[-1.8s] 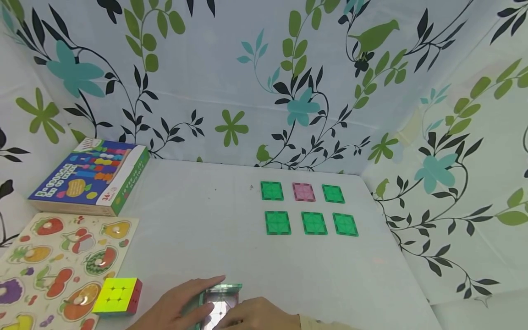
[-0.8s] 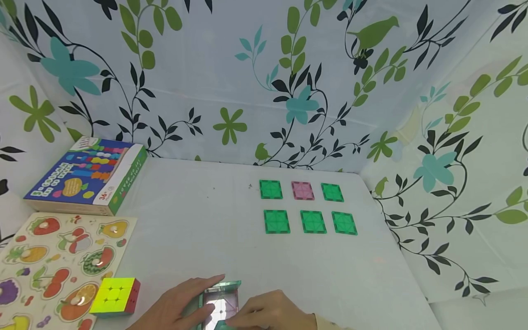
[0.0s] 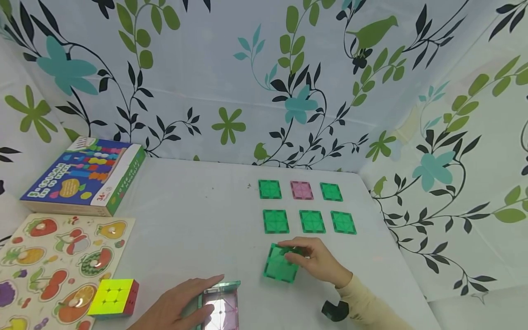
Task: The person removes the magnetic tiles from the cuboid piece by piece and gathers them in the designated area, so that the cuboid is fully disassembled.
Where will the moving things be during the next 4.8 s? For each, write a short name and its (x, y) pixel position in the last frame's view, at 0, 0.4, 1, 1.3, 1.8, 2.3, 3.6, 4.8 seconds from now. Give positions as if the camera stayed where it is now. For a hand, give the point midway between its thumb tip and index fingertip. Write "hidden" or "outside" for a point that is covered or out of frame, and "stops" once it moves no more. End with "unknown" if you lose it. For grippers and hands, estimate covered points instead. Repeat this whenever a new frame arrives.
green square magnetic tile: (220, 288) (220, 288) (220, 288) (220, 288) (220, 288) (220, 288) (228, 275) (303, 247)
right hand: (278, 250) (276, 249) (270, 266) (270, 266) (268, 265) (233, 280) (227, 267) (301, 237)

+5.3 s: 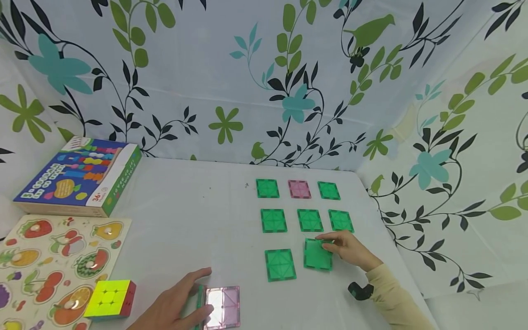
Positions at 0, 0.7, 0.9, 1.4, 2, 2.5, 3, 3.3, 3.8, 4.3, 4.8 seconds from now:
pink square magnetic tile: (222, 307) (222, 307) (222, 307) (222, 307) (222, 307) (222, 307) (221, 308) (223, 308) (230, 305) (277, 267) (344, 244)
left hand: (209, 285) (210, 285) (211, 285) (211, 285) (212, 303) (209, 306) (210, 307) (211, 308) (212, 311) stops
right hand: (313, 242) (312, 256) (314, 257) (314, 257) (258, 272) (216, 312) (215, 311) (216, 312) (224, 307) (271, 269) (336, 245)

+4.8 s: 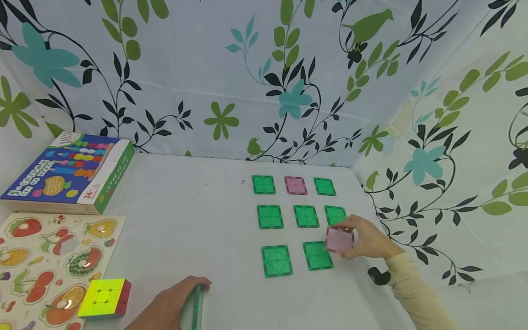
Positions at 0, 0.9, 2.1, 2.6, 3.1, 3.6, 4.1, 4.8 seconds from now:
pink square magnetic tile: (340, 240) (353, 250) stops
green square magnetic tile: (196, 307) (197, 306) (197, 307) (203, 304) (206, 301) (207, 298) (233, 249) (225, 222)
left hand: (207, 310) (209, 308) (208, 307) (212, 298) (214, 296) (213, 292) (205, 283) (208, 286)
right hand: (332, 241) (346, 251) (271, 263) (217, 294) (204, 296) (204, 292) (231, 248) (224, 221)

